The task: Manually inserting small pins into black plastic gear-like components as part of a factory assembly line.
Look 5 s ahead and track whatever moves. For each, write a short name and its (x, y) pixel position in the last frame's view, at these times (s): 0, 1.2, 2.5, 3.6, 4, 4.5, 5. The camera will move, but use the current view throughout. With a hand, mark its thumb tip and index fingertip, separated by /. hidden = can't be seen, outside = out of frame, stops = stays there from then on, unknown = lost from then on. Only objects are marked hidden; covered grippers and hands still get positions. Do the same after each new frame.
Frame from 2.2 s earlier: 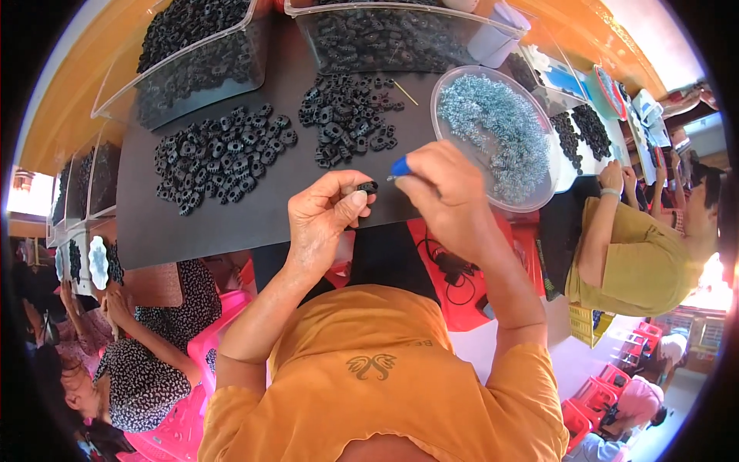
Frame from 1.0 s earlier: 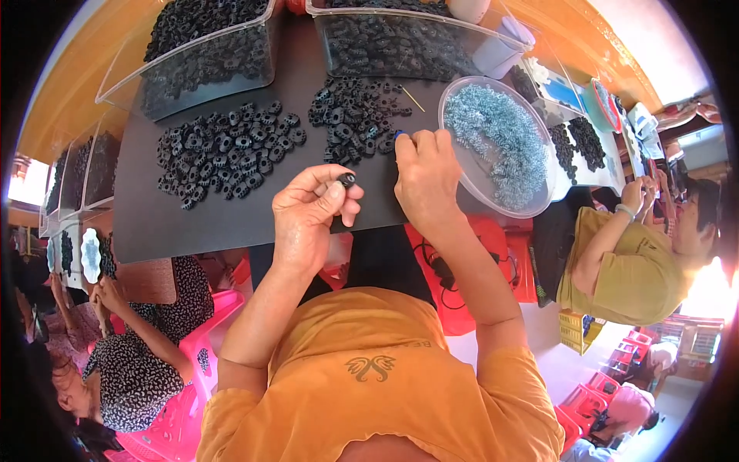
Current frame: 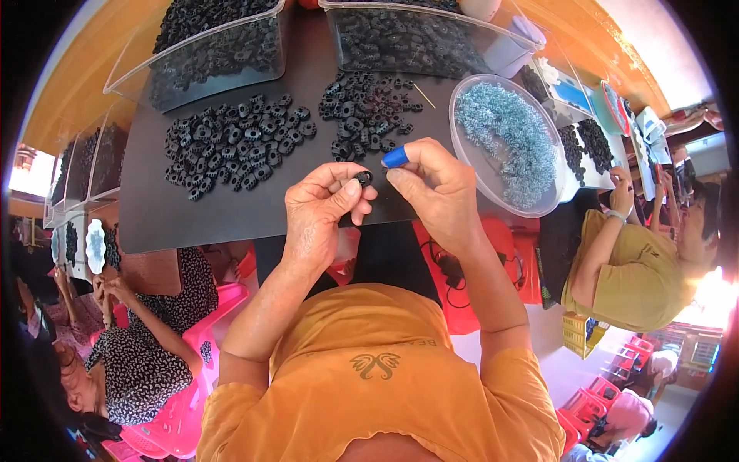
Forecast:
left hand: (357, 180)/(363, 169) (369, 194)/(372, 184) (368, 181)/(366, 176) (375, 201)/(374, 195) (374, 170)/(374, 164) (389, 144)/(394, 141) (392, 159)/(398, 150)
right hand: (394, 174)/(396, 161) (386, 186)/(388, 184) (384, 185)/(387, 177) (424, 173)/(420, 162) (415, 182)/(411, 173) (412, 180)/(410, 170) (418, 190)/(415, 180)

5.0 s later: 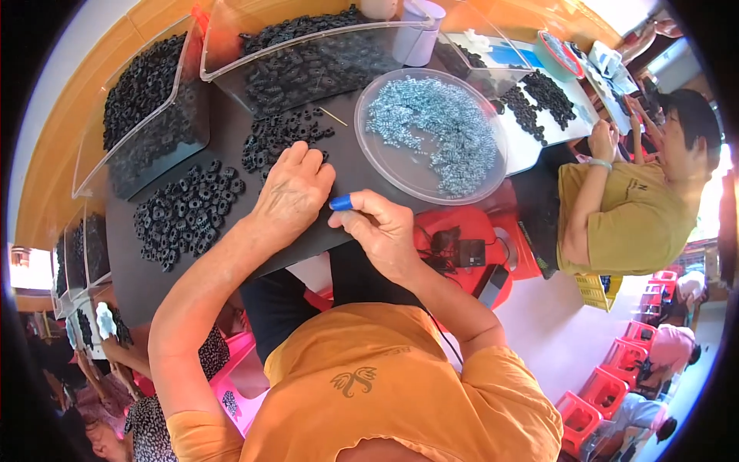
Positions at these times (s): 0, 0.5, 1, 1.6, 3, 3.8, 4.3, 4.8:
black plastic gear-like component: hidden (323, 212) (312, 218) (322, 219) (301, 224) (300, 222) (306, 225) (308, 230)
left hand: (317, 189)/(319, 179) (317, 223)/(328, 206) (314, 222)/(313, 206) (325, 226)/(323, 215) (302, 230)/(304, 219) (301, 229)/(302, 216) (307, 233)/(308, 218) (313, 234)/(316, 227)
right hand: (345, 212)/(339, 204) (427, 156)/(433, 149) (425, 156)/(435, 150) (349, 207)/(346, 195) (336, 167)/(333, 156) (321, 207)/(317, 196) (322, 220)/(320, 208) (326, 221)/(324, 218)

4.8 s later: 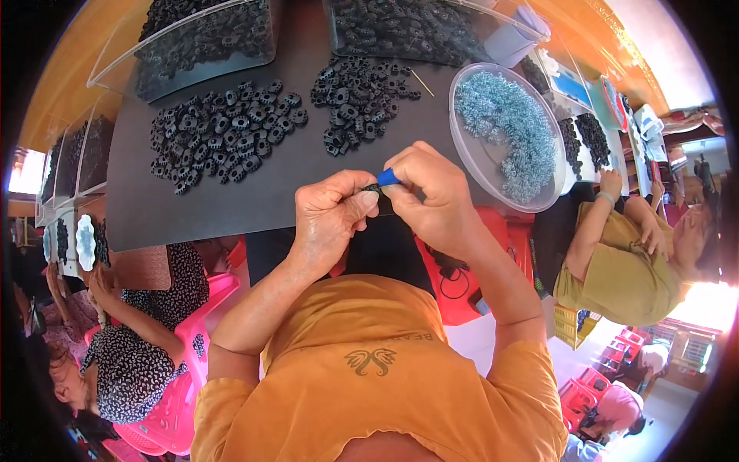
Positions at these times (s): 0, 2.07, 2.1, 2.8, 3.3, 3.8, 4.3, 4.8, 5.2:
black plastic gear-like component: (372, 188) outside outside hidden hidden hidden hidden hidden hidden
black plastic gear-like component: hidden hidden hidden hidden hidden (340, 139) (355, 169) (374, 177) hidden
tangle of small metal springs: hidden hidden hidden hidden hidden hidden (487, 136) (487, 135) (449, 127)
left hand: (375, 194)/(380, 187) outside outside (336, 148)/(329, 127) (334, 151)/(329, 135) (335, 149)/(333, 135) (363, 176)/(361, 161) (379, 186)/(383, 170) (401, 156)/(393, 157)
right hand: (394, 185)/(398, 182) (399, 173)/(400, 164) (399, 172)/(400, 163) (404, 172)/(404, 166) (460, 179)/(456, 169) (490, 142)/(498, 137) (496, 143)/(503, 141) (494, 137)/(495, 141) (465, 120)/(461, 120)

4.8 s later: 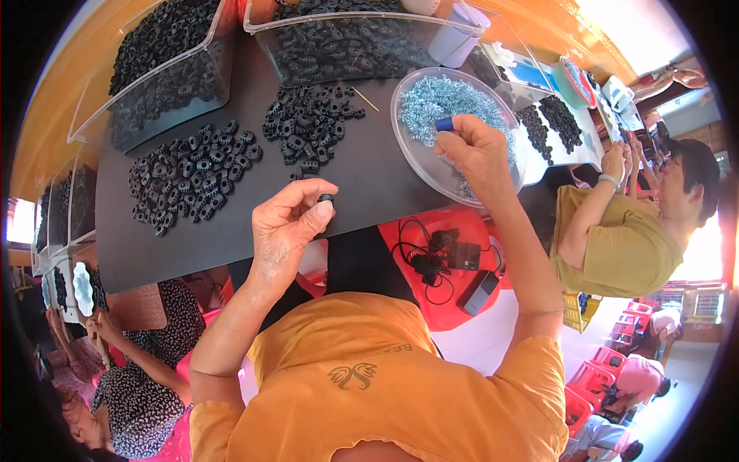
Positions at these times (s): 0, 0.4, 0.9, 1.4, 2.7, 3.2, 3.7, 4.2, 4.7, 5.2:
black plastic gear-like component: (326, 200) hidden hidden hidden (312, 199) (302, 197) (310, 202) (314, 198) (321, 209) (319, 213)
tangle of small metal springs: (436, 140) (391, 139) (338, 161) (339, 173) (332, 170) (328, 179) stops
left hand: (331, 207)/(334, 192) (347, 175)/(343, 177) (341, 171)/(340, 175) (333, 171)/(334, 184) (326, 165)/(325, 179) (317, 168)/(318, 182) (323, 170)/(322, 181) (324, 171)/(325, 181) (336, 175)/(330, 181) (332, 186)/(327, 187)
right hand: (444, 140)/(446, 143) (405, 130)/(402, 131) (349, 166)/(347, 161) (350, 172)/(345, 163) (341, 171)/(340, 158) (340, 179)/(336, 166) (336, 181)/(342, 160) (344, 184)/(348, 166) (340, 175)/(345, 163) (343, 173)/(344, 165)

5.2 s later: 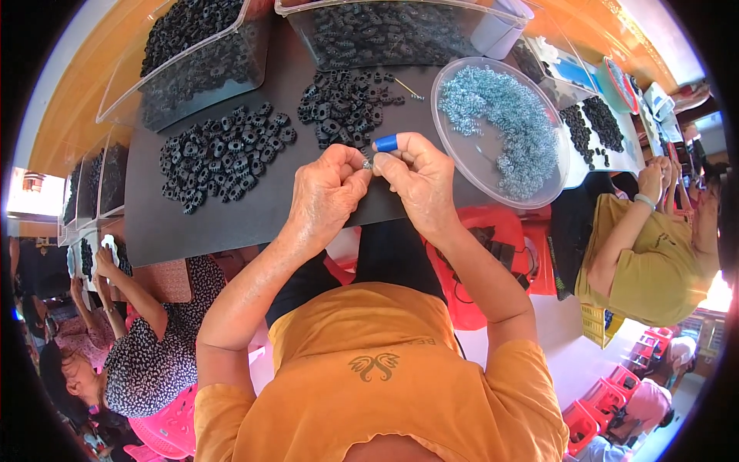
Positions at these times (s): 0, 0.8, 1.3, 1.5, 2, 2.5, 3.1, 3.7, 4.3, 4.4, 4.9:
black plastic gear-like component: (351, 199) (348, 207) (342, 209) (343, 209) (342, 203) (345, 205) hidden hidden hidden (326, 173) (330, 174)
tangle of small metal springs: (367, 164) (365, 164) (366, 167) (363, 173) (368, 167) (366, 164) (363, 170) (370, 164) (381, 161) (379, 163) (352, 180)
left hand: (367, 172)/(361, 172) (370, 172)/(367, 175) (361, 173)/(364, 183) (361, 171)/(362, 177) (362, 162)/(363, 166) (365, 175)/(365, 165) (361, 176)/(359, 166) (353, 177)/(352, 167) (356, 158)/(345, 160) (337, 143)/(339, 156) (324, 172)/(329, 162)
right hand: (379, 159)/(380, 151) (376, 165)/(379, 146) (383, 168)/(386, 152) (377, 174)/(379, 159) (375, 174)/(379, 159) (374, 168)/(379, 154) (373, 172)/(374, 162) (376, 173)/(385, 152) (393, 168)/(397, 151) (389, 168)/(393, 151) (365, 185)/(369, 167)

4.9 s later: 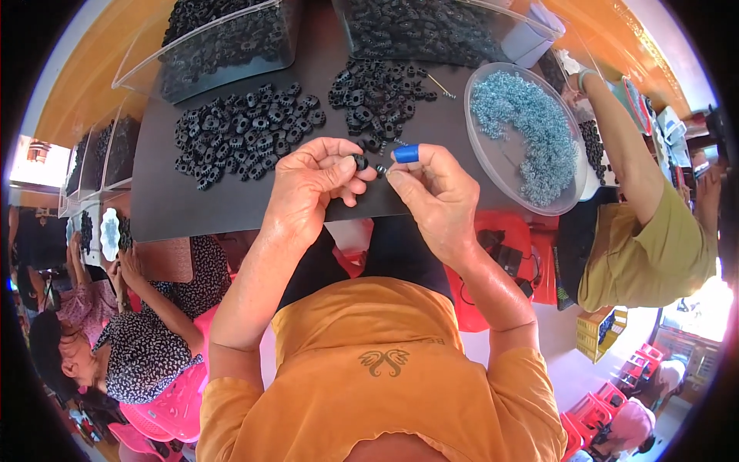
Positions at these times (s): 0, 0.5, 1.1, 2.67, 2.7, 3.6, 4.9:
black plastic gear-like component: (359, 162) (368, 172) (365, 195) (345, 164) (344, 164) (342, 181) hidden
left hand: (354, 159)/(359, 150) (363, 170)/(361, 159) (367, 198)/(365, 184) (341, 167)/(345, 155) (342, 167)/(346, 155) (345, 185)/(346, 174) (335, 186)/(336, 177)
right hand: (393, 176)/(400, 158) (384, 180)/(387, 168) (380, 189)/(379, 180) (363, 152)/(363, 157) (360, 154)/(360, 158) (360, 176)/(367, 170) (394, 160)/(390, 149)

